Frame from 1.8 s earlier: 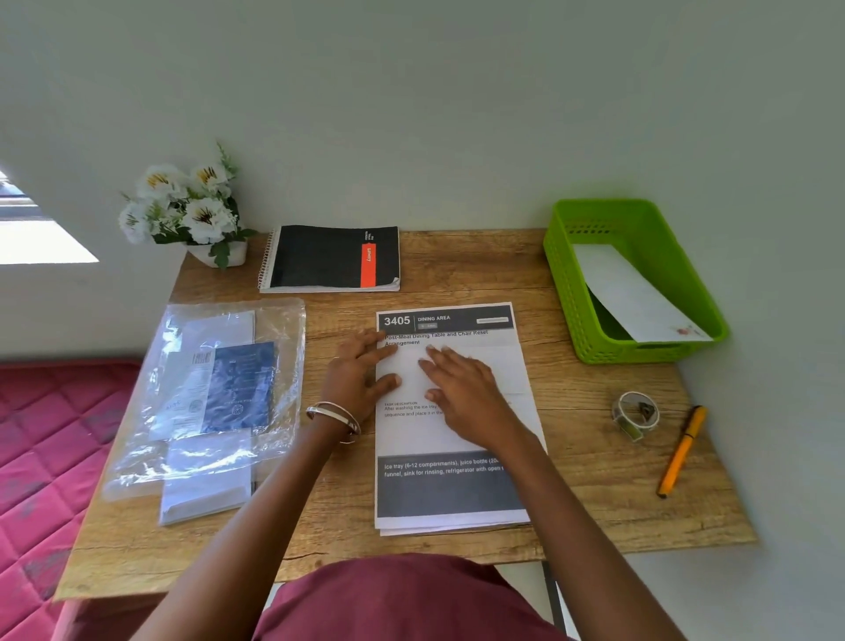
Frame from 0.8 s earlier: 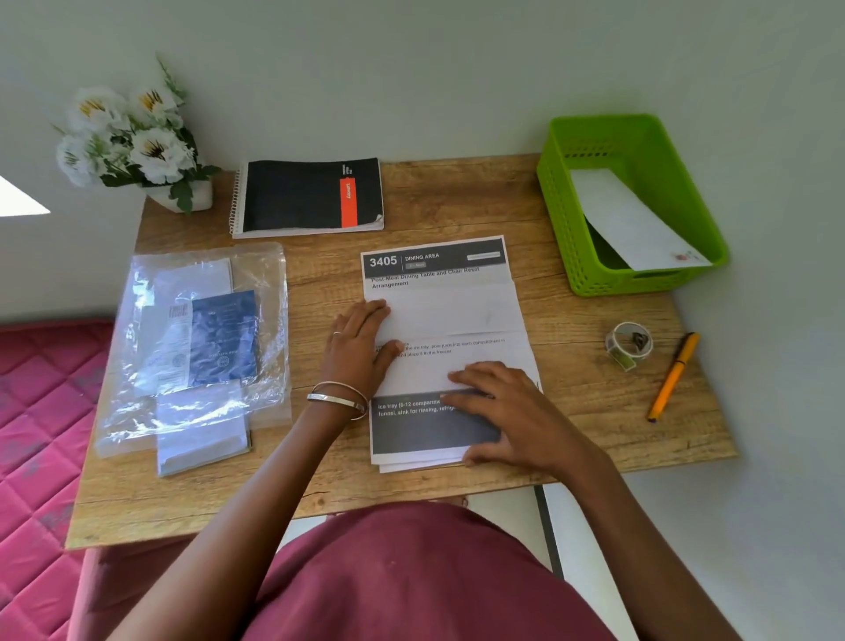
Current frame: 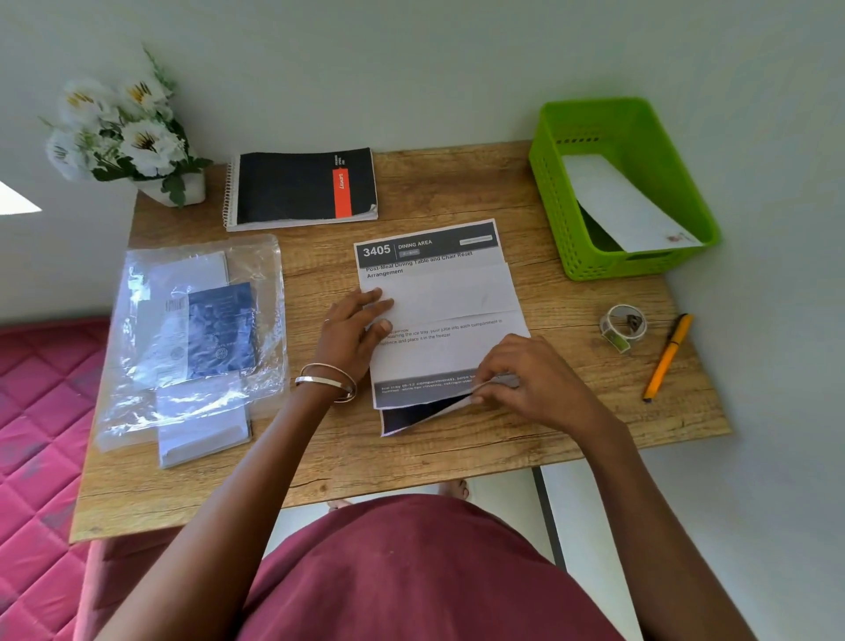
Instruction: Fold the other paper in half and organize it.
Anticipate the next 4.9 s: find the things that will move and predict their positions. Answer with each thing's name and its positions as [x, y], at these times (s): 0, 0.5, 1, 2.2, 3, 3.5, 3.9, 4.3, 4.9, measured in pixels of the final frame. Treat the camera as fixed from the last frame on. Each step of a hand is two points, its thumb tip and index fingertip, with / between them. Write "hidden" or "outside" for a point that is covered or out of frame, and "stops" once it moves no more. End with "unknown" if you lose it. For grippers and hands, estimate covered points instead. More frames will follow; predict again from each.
printed paper sheet with dark bands (ice tray text): [440, 324] [435, 304] [434, 311] [441, 327] [446, 312] [444, 284] [426, 284] [439, 284] [443, 273]
printed paper sheet with dark bands (dining chairs text): [409, 418] [428, 384] [449, 357] stops
left hand: [385, 321]/[387, 301] [376, 303]/[388, 301] [376, 303]/[390, 300] [391, 394]/[404, 352] [404, 361]/[411, 341] [388, 312]/[376, 267] [383, 318]/[398, 285] [411, 326]/[398, 279] [379, 294]/[374, 283]
right hand: [467, 397]/[472, 388] [455, 374]/[461, 365] [449, 347]/[468, 354] [509, 377]/[499, 351] [517, 326]/[503, 313] [505, 281]/[517, 250] [432, 316]/[437, 278] [477, 311]/[475, 267] [499, 270]/[497, 259]

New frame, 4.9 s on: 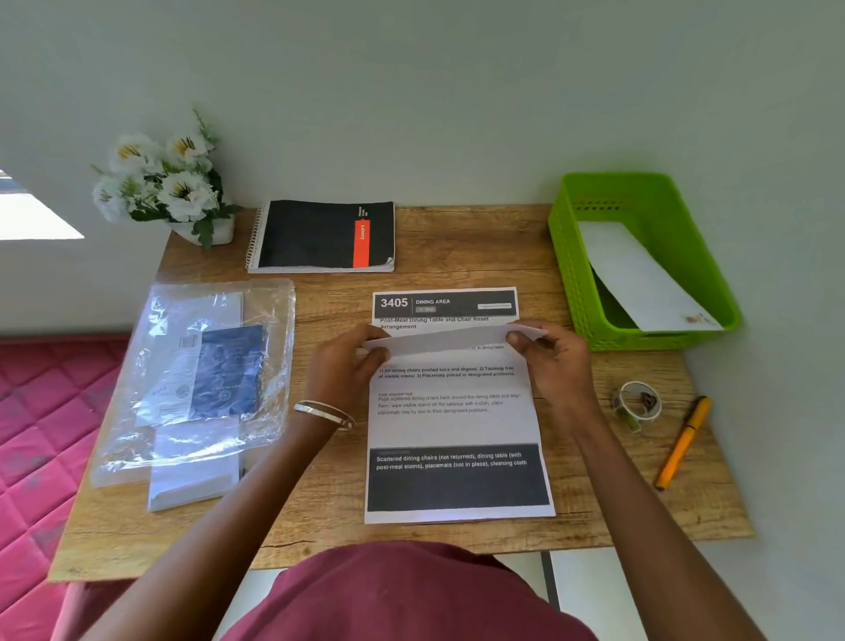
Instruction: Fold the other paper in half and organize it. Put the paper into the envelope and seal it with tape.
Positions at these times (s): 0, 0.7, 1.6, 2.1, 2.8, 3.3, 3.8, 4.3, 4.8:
printed paper sheet with dark bands (ice tray text): [449, 342] [444, 382] [446, 390] [378, 421] stops
long white envelope: [197, 443] [197, 443] [197, 443] [197, 443] [183, 457] [122, 504] [154, 475] [282, 397] [325, 431]
left hand: [386, 350]/[382, 338] [392, 400]/[382, 366] [375, 421]/[361, 385] [193, 488]/[187, 453] [176, 508]/[165, 446] [171, 498]/[165, 446] [167, 491]/[172, 447] [311, 449]/[296, 382] [338, 367]/[356, 368]
right hand: [509, 337]/[508, 326] [498, 384]/[523, 342] [476, 403]/[476, 373] [281, 477]/[285, 454] [214, 469]/[220, 464] [178, 531]/[184, 521] [215, 387]/[218, 356] [369, 383]/[338, 360] [446, 389]/[443, 385]

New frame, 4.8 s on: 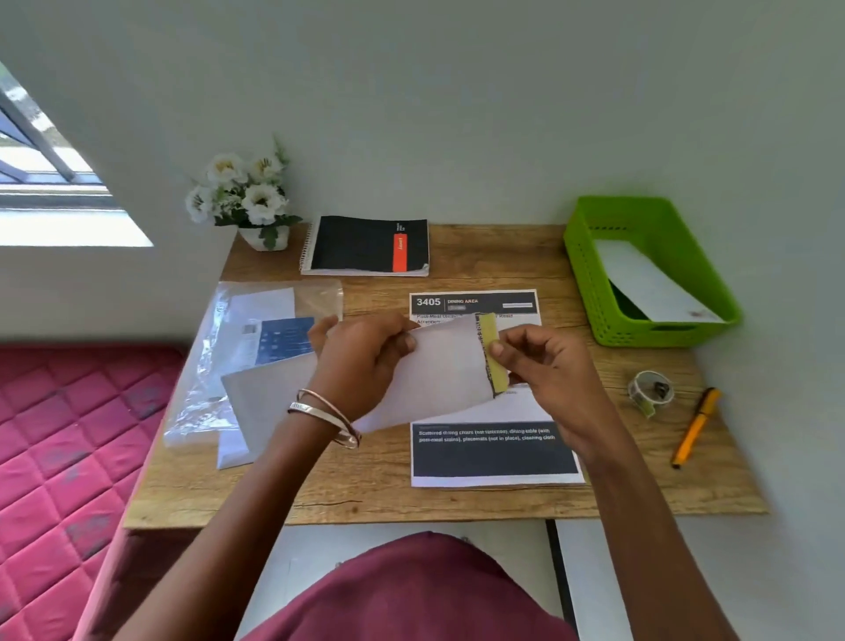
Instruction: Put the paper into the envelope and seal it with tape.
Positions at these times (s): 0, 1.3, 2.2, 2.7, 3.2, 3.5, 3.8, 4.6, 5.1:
printed paper sheet with dark bands (ice tray text): [518, 374] hidden [483, 364] [506, 345] [522, 331] [516, 335] [508, 335] hidden hidden
long white envelope: [389, 381] [412, 372] [354, 363] [356, 364] [356, 360] [355, 361] [360, 362] [392, 368] [396, 370]
left hand: [402, 327]/[415, 331] [435, 405]/[424, 310] [391, 395]/[377, 319] [394, 396]/[378, 320] [397, 391]/[376, 313] [399, 394]/[377, 311] [406, 395]/[386, 312] [425, 404]/[412, 314] [430, 410]/[409, 310]
right hand: [491, 348]/[488, 345] [465, 353]/[462, 339] [506, 362]/[539, 349] [562, 334]/[566, 332] [590, 333]/[597, 324] [583, 329]/[588, 320] [567, 321]/[570, 308] [467, 343]/[453, 351] [503, 324]/[478, 330]

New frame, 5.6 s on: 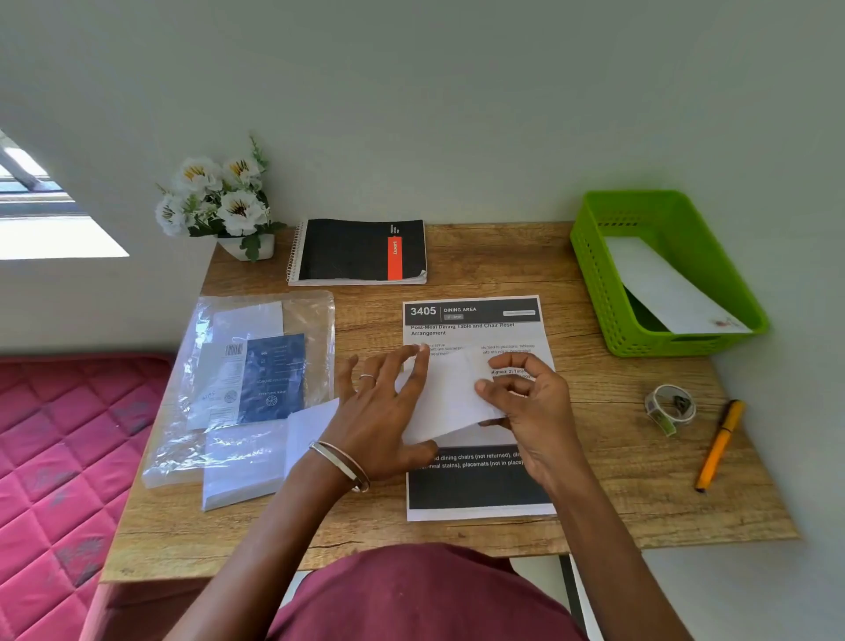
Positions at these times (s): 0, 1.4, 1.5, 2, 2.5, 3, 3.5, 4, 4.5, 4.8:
long white envelope: [399, 410] [463, 374] [467, 379] [471, 394] [473, 398] [466, 399] stops
small roll of sticker tape: [671, 406] [671, 406] [671, 406] [671, 406] [671, 406] [685, 404] [672, 402] [654, 394] [646, 397] [670, 406]
small green stamp sticker: hidden hidden hidden hidden hidden hidden [648, 409] [633, 401] [616, 395] [583, 391]
left hand: [439, 442]/[426, 344] [354, 360]/[355, 366] [371, 370]/[370, 377] [388, 392]/[368, 361] [387, 394]/[388, 369] [558, 403]/[560, 382] [628, 414]/[635, 398] [627, 395]/[627, 389] [601, 388]/[601, 391] [567, 386]/[567, 389]
right hand: [476, 384]/[487, 366] [565, 367]/[574, 361] [566, 364]/[576, 360] [549, 380]/[555, 368] [551, 386]/[567, 371] [660, 423]/[676, 403] [649, 422]/[659, 410] [642, 418]/[632, 401] [633, 414]/[638, 398] [649, 417]/[660, 407]

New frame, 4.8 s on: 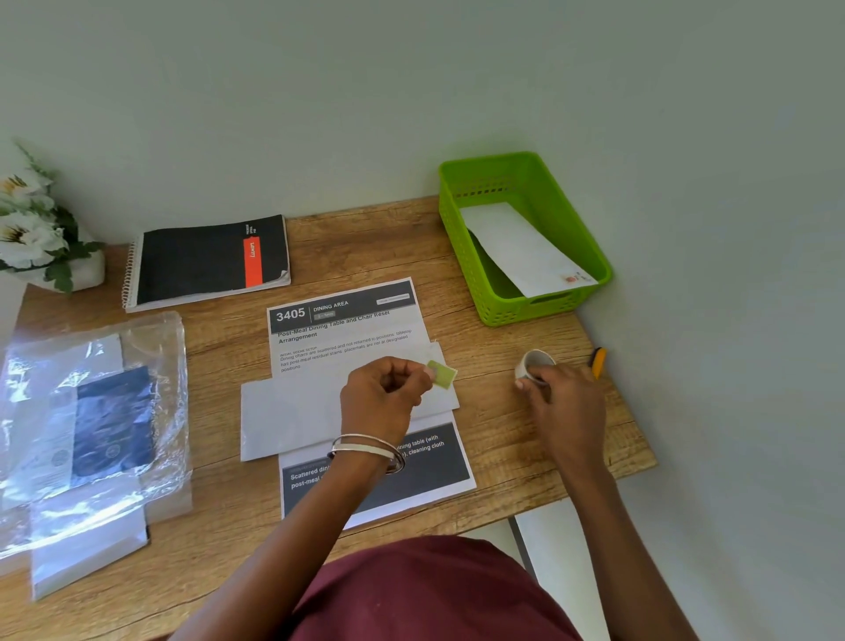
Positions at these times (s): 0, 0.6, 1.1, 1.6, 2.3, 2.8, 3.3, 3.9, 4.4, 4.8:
small green stamp sticker: [442, 374] [404, 389] [389, 384] [408, 390] [429, 352] [419, 353] stops
left hand: [426, 372]/[425, 375] [394, 381]/[390, 385] [369, 381]/[375, 382] [395, 374]/[389, 339] [403, 355]/[401, 352] [413, 350]/[404, 349] [415, 349]/[404, 351] [411, 353]/[412, 348] stops
right hand: [520, 382]/[530, 371] [444, 375]/[447, 371] [390, 396]/[396, 375] [407, 375]/[411, 350] [440, 346]/[453, 346] [429, 348]/[439, 348] [420, 344]/[450, 336] [430, 353]/[455, 335] [438, 355]/[459, 334] [428, 352]/[458, 331]

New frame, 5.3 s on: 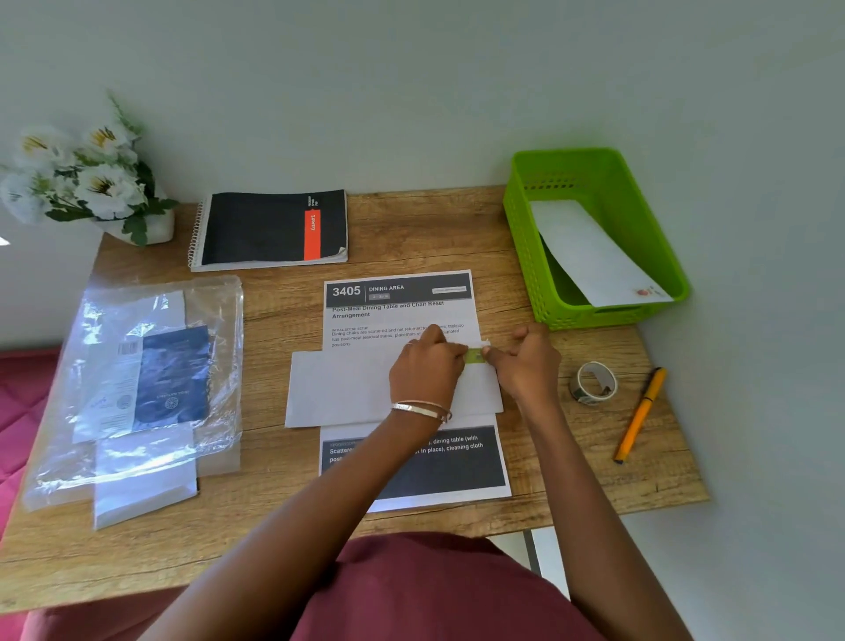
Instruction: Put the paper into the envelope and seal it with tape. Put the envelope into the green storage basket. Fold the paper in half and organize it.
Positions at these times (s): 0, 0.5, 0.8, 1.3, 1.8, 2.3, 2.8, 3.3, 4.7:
printed paper sheet with dark bands (dining chairs text): [401, 325] [401, 325] [401, 325] [401, 325] [401, 325] [401, 325] [401, 325] [401, 325] [387, 401]
long white envelope: [383, 383] [393, 385] [395, 385] [401, 360] [598, 249] [622, 243] [603, 248] stops
small green stamp sticker: [474, 354] [472, 355] [471, 358] [500, 346] [686, 298] [675, 264] [657, 281] stops
left hand: [458, 352]/[461, 351] [376, 371]/[378, 351] [314, 394]/[275, 362] [285, 339]/[292, 333] [418, 263]/[424, 255] [480, 290]/[489, 282] [457, 303]/[468, 297] [376, 376]/[360, 349] [307, 389]/[257, 306]
right hand: [484, 344]/[513, 331] [484, 374]/[501, 371] [469, 393]/[490, 382] [507, 373]/[509, 369] [677, 315]/[681, 309] [668, 270]/[701, 259] [662, 279]/[673, 286] [484, 383]/[503, 368] [456, 338]/[441, 323]

